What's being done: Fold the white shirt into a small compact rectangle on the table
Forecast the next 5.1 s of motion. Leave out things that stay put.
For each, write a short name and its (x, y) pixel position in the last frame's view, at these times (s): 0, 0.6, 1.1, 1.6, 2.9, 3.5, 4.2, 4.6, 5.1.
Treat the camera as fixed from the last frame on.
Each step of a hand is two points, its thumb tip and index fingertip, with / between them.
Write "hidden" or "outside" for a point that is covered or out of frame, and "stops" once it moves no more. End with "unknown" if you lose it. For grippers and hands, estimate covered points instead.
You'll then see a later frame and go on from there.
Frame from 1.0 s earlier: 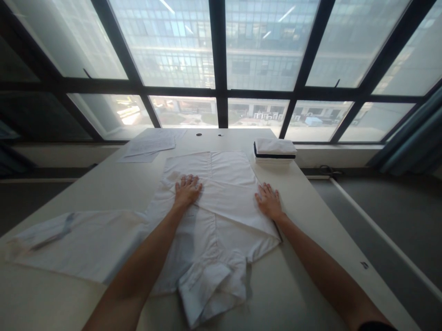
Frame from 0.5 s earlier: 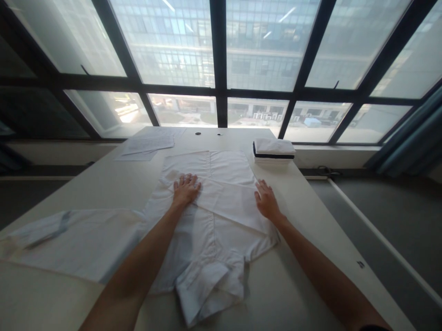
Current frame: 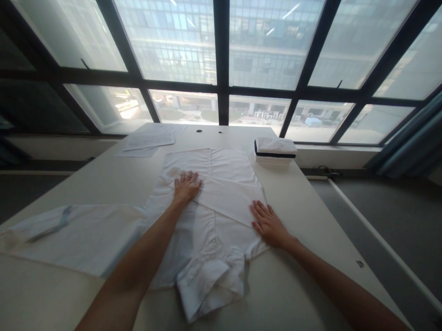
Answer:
right hand: (254, 222)/(250, 207) (236, 203)/(237, 190) (254, 188)/(256, 180) (239, 203)/(236, 192) (250, 194)/(247, 186) (250, 254)/(242, 231) (251, 200)/(255, 189) stops

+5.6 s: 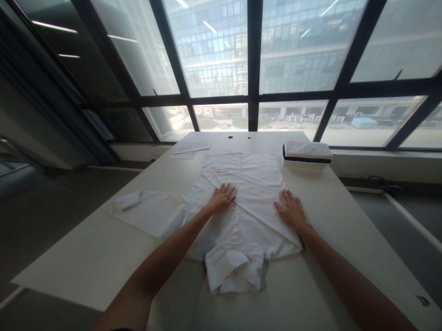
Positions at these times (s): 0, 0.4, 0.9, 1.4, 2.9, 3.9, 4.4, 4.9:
left hand: (234, 197)/(235, 188) (186, 203)/(190, 194) (121, 215)/(122, 206) (126, 213)/(121, 208) (217, 220)/(211, 202) (181, 230)/(173, 210) (176, 246)/(187, 226) (189, 197)/(191, 189)

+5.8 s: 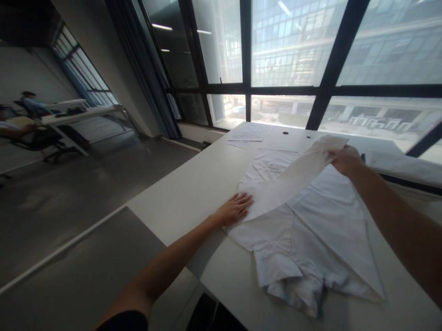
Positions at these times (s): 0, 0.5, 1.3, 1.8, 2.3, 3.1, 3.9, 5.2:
white shirt: (296, 210) (295, 212) (295, 210) (294, 207) (293, 210) (294, 209) (294, 209) (293, 193)
left hand: (248, 212)/(254, 202) (247, 210)/(252, 200) (257, 193)/(258, 183) (257, 193)/(256, 183) (238, 179)/(241, 179) (254, 195)/(253, 185) (252, 210)/(258, 199) (251, 203)/(255, 194)

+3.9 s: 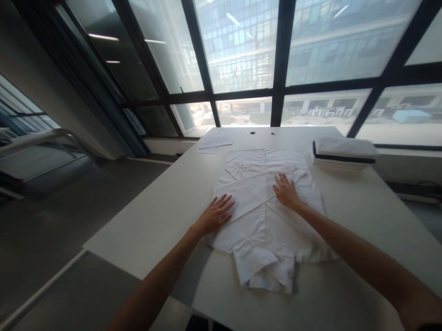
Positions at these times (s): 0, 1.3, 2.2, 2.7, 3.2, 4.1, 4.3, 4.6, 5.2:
white shirt: (266, 202) (264, 188) (268, 185) stops
left hand: (229, 214)/(233, 202) (228, 208)/(231, 197) (256, 236)/(264, 231) (252, 214)/(247, 223) (249, 213)/(247, 207) (271, 224)/(277, 205) (272, 225)/(272, 205) (261, 226)/(260, 205) (259, 226)/(258, 206)
right hand: (276, 187)/(276, 177) (301, 201)/(296, 191) (298, 231)/(290, 227) (292, 212)/(289, 208) (294, 216)/(290, 216) (264, 218)/(269, 200) (270, 219)/(273, 203) (276, 220)/(280, 203) (279, 220)/(278, 205)

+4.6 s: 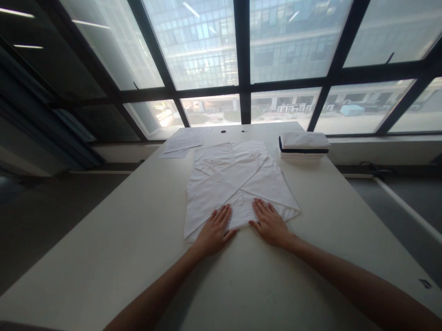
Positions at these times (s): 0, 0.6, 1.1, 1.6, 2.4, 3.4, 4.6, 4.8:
white shirt: (238, 186) (238, 186) (238, 186) (238, 186) (238, 186) (244, 197) (248, 204) (245, 204)
left hand: (236, 231)/(233, 209) (233, 232)/(231, 210) (232, 231)/(231, 210) (232, 233)/(231, 210) (237, 238)/(239, 215) (217, 212)/(224, 206) (178, 211)/(180, 207) (169, 230)/(172, 227)
right hand: (250, 221)/(253, 203) (252, 221)/(251, 205) (252, 221)/(251, 205) (252, 221)/(251, 205) (246, 236)/(239, 216) (269, 237)/(260, 230) (299, 221)/(297, 212) (297, 211)/(293, 203)

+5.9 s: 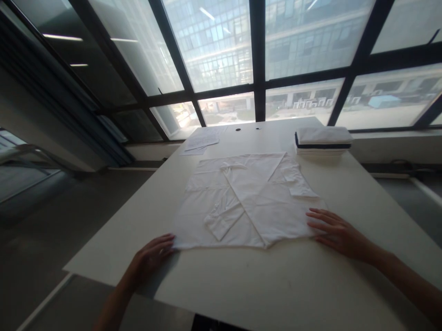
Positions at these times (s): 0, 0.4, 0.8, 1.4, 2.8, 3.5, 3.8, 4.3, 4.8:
white shirt: (249, 197) (247, 197) (247, 198) (241, 187) (244, 183) stops
left hand: (170, 252)/(174, 246) (167, 252)/(172, 246) (165, 252)/(169, 248) (169, 212)/(169, 213) (206, 195)/(206, 187) (238, 207)/(241, 196) (230, 204)/(232, 193) unknown
right hand: (317, 236)/(307, 226) (317, 235)/(311, 234) (322, 232)/(316, 233) (312, 193)/(310, 194) (292, 180)/(291, 178) (243, 207)/(242, 195) (243, 208)/(243, 195) (261, 198)/(262, 186) (284, 196)/(283, 185)

